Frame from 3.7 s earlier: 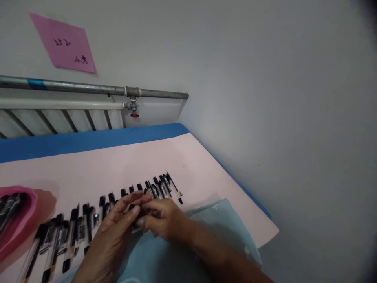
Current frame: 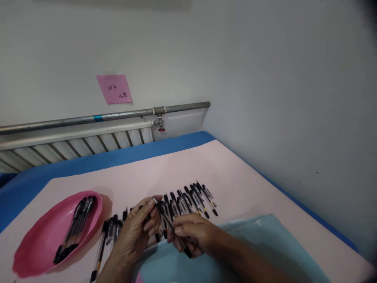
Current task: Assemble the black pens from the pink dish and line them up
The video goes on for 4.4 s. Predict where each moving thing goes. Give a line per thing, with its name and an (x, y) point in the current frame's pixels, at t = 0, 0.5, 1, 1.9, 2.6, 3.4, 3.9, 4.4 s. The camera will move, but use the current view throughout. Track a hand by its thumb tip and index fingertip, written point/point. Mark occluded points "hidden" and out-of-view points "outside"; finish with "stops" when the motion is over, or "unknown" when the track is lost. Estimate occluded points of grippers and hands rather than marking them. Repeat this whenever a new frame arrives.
black pen with clear barrel: (173, 227) (172, 227) (170, 227) (171, 224) (174, 225) (177, 223) (215, 193) (215, 198)
black pen cap: (141, 208) (140, 208) (137, 208) (138, 209) (135, 212) (128, 212) (135, 214) (141, 216)
thin black ink refill: hidden hidden hidden hidden (159, 204) (148, 206) (155, 209) (161, 212)
left hand: (155, 200)/(160, 196) (154, 199)/(156, 198) (152, 199)/(154, 197) (152, 199)/(155, 197) (140, 197)/(138, 194) (133, 195)/(131, 194) unknown
right hand: (177, 229)/(170, 240) (171, 234)/(174, 234) (173, 223)/(170, 234) (171, 223)/(173, 227) (172, 220)/(177, 228) (181, 222)/(182, 229) (217, 193)/(215, 192) (217, 188)/(214, 192)

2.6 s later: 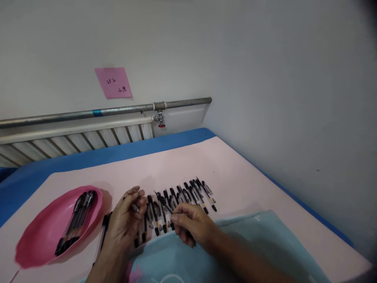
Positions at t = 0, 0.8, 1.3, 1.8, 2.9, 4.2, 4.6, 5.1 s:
black pen with clear barrel: (173, 219) (176, 218) (214, 189) (215, 194) stops
black pen cap: (135, 207) (129, 206) (136, 208) (143, 209) (159, 219) (169, 221) (174, 221) (208, 191)
thin black ink refill: (158, 199) (148, 201) (154, 204) (160, 207) hidden (215, 191) stops
small silver pen tip: hidden hidden hidden hidden (164, 216) (177, 219) hidden hidden
left hand: (140, 192)/(138, 189) (132, 189)/(131, 189) unknown
right hand: (172, 215)/(176, 222) (180, 217)/(181, 224) (216, 189)/(214, 188) (217, 184)/(214, 188) (219, 183)/(217, 188) (226, 198)/(222, 201) (217, 197)/(213, 199) (207, 197)/(204, 194)

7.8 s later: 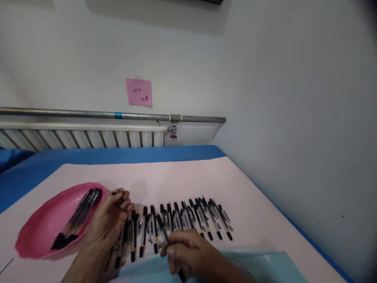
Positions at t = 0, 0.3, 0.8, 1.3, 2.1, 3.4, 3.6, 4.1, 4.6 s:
black pen with clear barrel: (170, 248) (170, 245) (169, 245) (170, 240) (171, 245) (231, 211) (230, 215) (231, 220) (233, 220)
black pen cap: (117, 197) (143, 216) (140, 212) (139, 211) (138, 210) (128, 214) (130, 216) (136, 219) (148, 229)
thin black ink refill: hidden hidden hidden hidden hidden (156, 212) (158, 213) (167, 222) (195, 238)
left hand: (128, 193)/(125, 193) (157, 207)/(163, 205) (157, 204)/(160, 206) (155, 204)/(158, 204) (153, 202)/(156, 201) (143, 206)/(145, 200) (145, 207)/(148, 201) (152, 209)/(152, 203) (185, 227)/(180, 222)
right hand: (169, 250)/(163, 259) (171, 246)/(162, 258) (171, 241)/(167, 254) (169, 239)/(169, 242) (169, 236)/(165, 241) (237, 214)/(232, 213) (235, 214)/(231, 216) (237, 212)/(233, 215) (204, 248)/(197, 243)

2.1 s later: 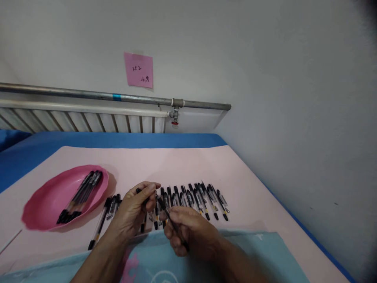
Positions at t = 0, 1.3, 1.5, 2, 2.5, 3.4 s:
black pen with clear barrel: (173, 223) (229, 196) (228, 199) (229, 203) stops
black pen cap: (139, 192) (134, 194) (137, 197) (143, 199) (153, 208) (171, 223)
thin black ink refill: hidden (158, 193) (160, 195) (169, 203) (196, 218) (232, 199)
small silver pen tip: (156, 195) hidden hidden hidden hidden (188, 226)
left hand: (155, 184)/(157, 184) (145, 187)/(146, 183) (147, 189)/(149, 183) (154, 190)/(154, 185) (186, 207)/(181, 204) (178, 204)/(185, 199)
right hand: (170, 215)/(166, 219) (235, 198)/(230, 198) (233, 198)/(228, 200) (236, 196)/(231, 199) (203, 226)/(196, 222) (196, 228)/(190, 223)

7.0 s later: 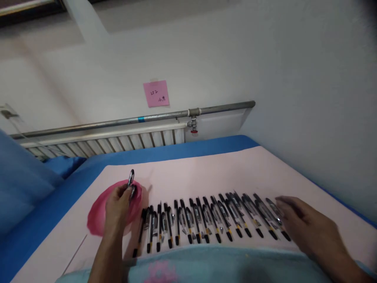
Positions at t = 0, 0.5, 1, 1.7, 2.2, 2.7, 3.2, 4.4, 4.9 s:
black pen with clear barrel: (130, 187) (204, 217) (204, 228) (208, 228) (212, 230) (214, 233) (214, 230) (211, 223) (238, 224)
black pen cap: (131, 178) (194, 195) (161, 201) hidden hidden hidden hidden (166, 212) (168, 211)
thin black ink refill: hidden hidden hidden hidden hidden hidden hidden (187, 199) (177, 199)
left hand: (134, 189)/(134, 186) (198, 205)/(197, 200) (163, 189)/(161, 189) (190, 200)/(192, 199) (191, 201)/(193, 199) (192, 202)/(194, 199) (192, 201)/(194, 198) (171, 192)/(169, 193) (177, 200)/(176, 197)
right hand: (276, 203)/(273, 202) (210, 236)/(210, 243) (212, 242)/(215, 251) (213, 242)/(218, 242) (215, 236)/(215, 237) (216, 232)/(213, 240) (215, 230)/(216, 241) (219, 229)/(221, 239) (240, 226)/(239, 230)

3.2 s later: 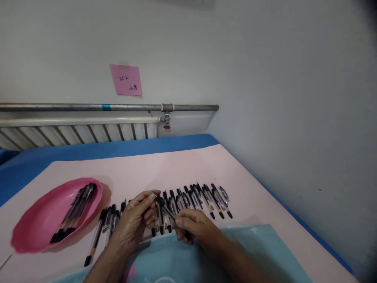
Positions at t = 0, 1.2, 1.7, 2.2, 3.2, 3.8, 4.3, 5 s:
black pen with clear barrel: (174, 219) (172, 212) (196, 210) (227, 194) stops
black pen cap: hidden (127, 209) (130, 208) (141, 211) (165, 236) (169, 240) (171, 245) (166, 238)
thin black ink refill: hidden (152, 193) (142, 194) (153, 201) (230, 194) stops
left hand: (155, 194)/(158, 191) (135, 187)/(133, 189) (141, 194)/(140, 192) (149, 196)/(146, 191) (174, 218)/(175, 209) (181, 225)/(181, 207) (183, 228)/(181, 210) (176, 217)/(177, 208)
right hand: (175, 219)/(175, 228) (179, 217)/(180, 225) (197, 211)/(196, 214) (231, 194)/(228, 197) (233, 197)/(229, 198) (181, 234)/(177, 231) (185, 237)/(183, 237) (238, 201)/(234, 204)

